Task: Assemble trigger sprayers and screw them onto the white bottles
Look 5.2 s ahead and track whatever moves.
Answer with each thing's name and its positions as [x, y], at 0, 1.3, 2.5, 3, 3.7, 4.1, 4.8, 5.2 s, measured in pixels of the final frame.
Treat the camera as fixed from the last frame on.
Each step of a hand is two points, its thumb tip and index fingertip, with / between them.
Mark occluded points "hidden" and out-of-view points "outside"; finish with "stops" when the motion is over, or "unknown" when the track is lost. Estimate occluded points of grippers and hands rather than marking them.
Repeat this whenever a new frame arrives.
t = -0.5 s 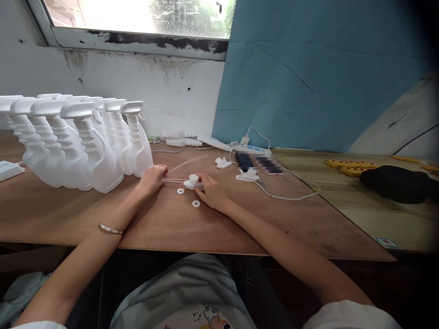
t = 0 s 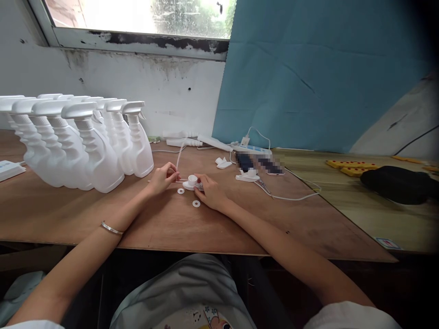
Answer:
white trigger sprayer head: [191, 183] [187, 185] [188, 187] [187, 188] [178, 168] [166, 164] stops
thin white dip tube: [180, 153] [159, 144] [173, 140] [178, 141] [192, 128] [184, 140] [191, 149] [195, 148]
white plastic bottle: [215, 143] [215, 143] [215, 143] [215, 143] [215, 143] [206, 139] [248, 120] [255, 126]
left hand: [181, 172]/[176, 172] [187, 175]/[182, 175] [192, 178]/[185, 179] [193, 179]/[186, 179] [184, 167]/[179, 166] [173, 159]/[168, 161] [169, 158]/[166, 160] [169, 159]/[166, 161]
right hand: [196, 188]/[193, 177] [190, 192]/[189, 180] [191, 190]/[188, 180] [190, 190]/[189, 180] [206, 164]/[204, 157] [210, 150]/[210, 147] [241, 125]/[242, 119] [256, 128]/[262, 120]

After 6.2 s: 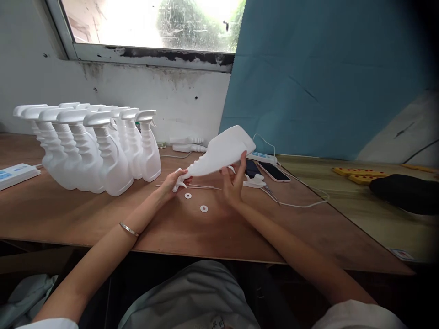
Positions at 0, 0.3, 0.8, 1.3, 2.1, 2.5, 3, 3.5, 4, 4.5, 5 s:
white trigger sprayer head: [180, 180] [176, 179] [173, 178] [171, 173] [171, 177] [170, 177] [171, 181] [171, 179] [172, 177] [171, 170] [172, 168]
white plastic bottle: [224, 152] [220, 157] [224, 164] [216, 164] [216, 166] [215, 165] [218, 167] [216, 167] [218, 166] [216, 170] [216, 172]
left hand: [188, 170]/[189, 172] [186, 171]/[184, 172] [183, 169]/[183, 170] [180, 162]/[177, 169] [178, 165]/[179, 170] [179, 166]/[179, 169] [183, 170]/[182, 175] [181, 168]/[181, 172] [183, 168]/[181, 170] [183, 166]/[179, 166] [185, 167]/[178, 164]
right hand: [224, 169]/[246, 152] [243, 165]/[262, 143] [237, 170]/[245, 152] [239, 170]/[244, 167] [241, 168]/[240, 157] [236, 172]/[239, 159] [232, 176]/[240, 159] [234, 171]/[242, 166] [235, 171]/[243, 160] [234, 169]/[238, 167] [232, 168]/[233, 172]

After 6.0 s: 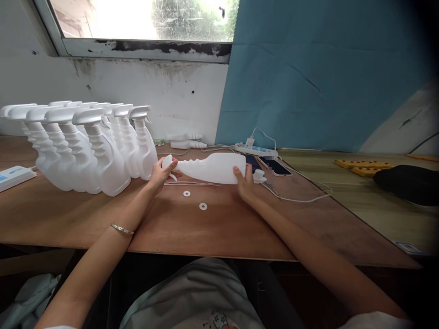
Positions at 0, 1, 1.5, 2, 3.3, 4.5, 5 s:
white trigger sprayer head: [168, 165] [154, 158] [149, 154] [150, 155] [150, 118] [107, 121] [107, 121]
white plastic bottle: [215, 168] [185, 196] [185, 195] [184, 195] [179, 190] [126, 173] [128, 171]
small white ring gasket: [187, 194] hidden hidden hidden hidden [187, 193] [200, 193]
left hand: [179, 160]/[175, 160] [169, 156]/[171, 156] [168, 159]/[165, 155] [167, 158]/[165, 157] [168, 127]/[178, 146] [122, 133]/[102, 129] [124, 135]/[97, 130]
right hand: [235, 167]/[238, 167] [201, 217]/[199, 218] [198, 215]/[189, 215] [197, 215]/[187, 217] [196, 222]/[194, 208] [193, 209]/[185, 198] [200, 196]/[200, 194]

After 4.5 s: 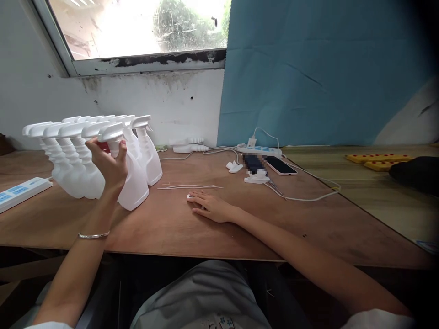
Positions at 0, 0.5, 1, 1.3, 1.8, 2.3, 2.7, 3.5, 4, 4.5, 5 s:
small white ring gasket: [189, 196] [202, 195] hidden hidden hidden hidden hidden hidden hidden hidden hidden
white trigger sprayer head: [257, 177] [257, 177] [257, 177] [250, 177] [227, 182] [221, 182] [219, 184] [204, 187] [201, 193] [197, 191] [196, 193]
thin white dip tube: [190, 186] [190, 186] [190, 186] [190, 186] [204, 186] [195, 183] [194, 183] [181, 176] stops
thin white dip tube: [185, 188] [185, 188] [185, 188] [185, 188] [197, 188] [186, 181] [186, 181] [179, 181] stops
left hand: [125, 143]/[107, 141] [127, 144]/[103, 142] [128, 159]/[106, 148] [186, 176]/[187, 177] [193, 191]/[192, 192] [191, 192]/[192, 189] [192, 192]/[192, 189] [196, 196]/[197, 186] [195, 194]/[197, 191] [190, 193]/[192, 195] [201, 201]/[202, 189]
right hand: [194, 211]/[187, 201] [202, 198]/[201, 196] [206, 192]/[203, 190] [247, 162]/[247, 165] [229, 171]/[230, 172] [226, 173]/[227, 173] [223, 175]/[225, 174] [210, 189]/[209, 183] [207, 192]/[203, 187] [206, 195]/[204, 187] [205, 198]/[204, 196]

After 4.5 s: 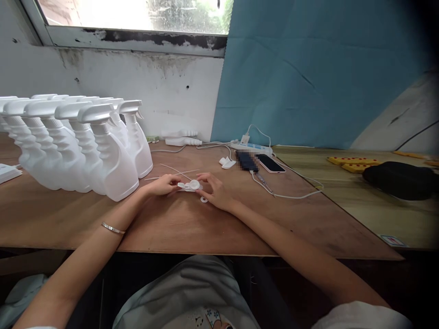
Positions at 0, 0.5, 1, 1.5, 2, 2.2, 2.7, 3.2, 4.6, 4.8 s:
thin white dip tube: [176, 170] [176, 170] [176, 170] [176, 170] [176, 170] [176, 170] [176, 170] [192, 180] [220, 154] [220, 154]
left hand: [182, 188]/[184, 190] [193, 196]/[195, 184] [194, 196]/[192, 189] [194, 194]/[192, 188] [194, 195]/[193, 187] [195, 195]/[195, 187] [187, 188]/[189, 181] [191, 187]/[187, 184] [197, 193]/[195, 187] [197, 192]/[195, 187]
right hand: [198, 191]/[197, 182] [197, 193]/[197, 191] [196, 193]/[195, 189] [194, 192]/[194, 189] [195, 194]/[196, 186] [195, 196]/[198, 185] [199, 189]/[200, 180] [202, 188]/[204, 190] [198, 180]/[198, 183] [198, 179]/[199, 183]

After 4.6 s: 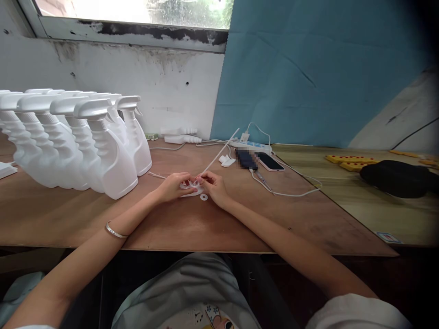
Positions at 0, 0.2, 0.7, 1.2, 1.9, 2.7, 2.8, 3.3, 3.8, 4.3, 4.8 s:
white trigger sprayer head: [191, 188] [190, 188] [190, 189] [190, 189] [189, 190] [191, 190] [191, 188] [191, 185] [195, 187] [195, 186] [189, 180]
thin white dip tube: [220, 152] [221, 152] [217, 142] [209, 137] [208, 141] [214, 142] [210, 142] [193, 130] [205, 136] stops
white plastic bottle: [180, 139] [180, 139] [180, 139] [180, 139] [180, 139] [180, 139] [180, 139] [180, 139] [180, 139] [176, 139] [188, 154]
white plastic bottle: [180, 132] [180, 132] [180, 132] [180, 132] [180, 132] [180, 132] [180, 132] [180, 132] [180, 132] [176, 131] [193, 144]
left hand: [197, 191]/[194, 185] [197, 190]/[195, 185] [198, 191]/[194, 186] [198, 190]/[195, 186] [198, 190]/[194, 186] [197, 191]/[196, 185] [197, 191]/[195, 185] [193, 192]/[192, 182] [192, 193]/[192, 186] [193, 194]/[192, 184] [187, 186]/[189, 178]
right hand: [197, 177]/[198, 181] [198, 177]/[198, 181] [196, 179]/[198, 184] [196, 179]/[197, 183] [197, 179]/[198, 183] [196, 180]/[198, 182] [204, 173]/[202, 173] [195, 157]/[193, 145] [191, 143]/[185, 128] [190, 144]/[188, 132] [205, 162]/[207, 147]

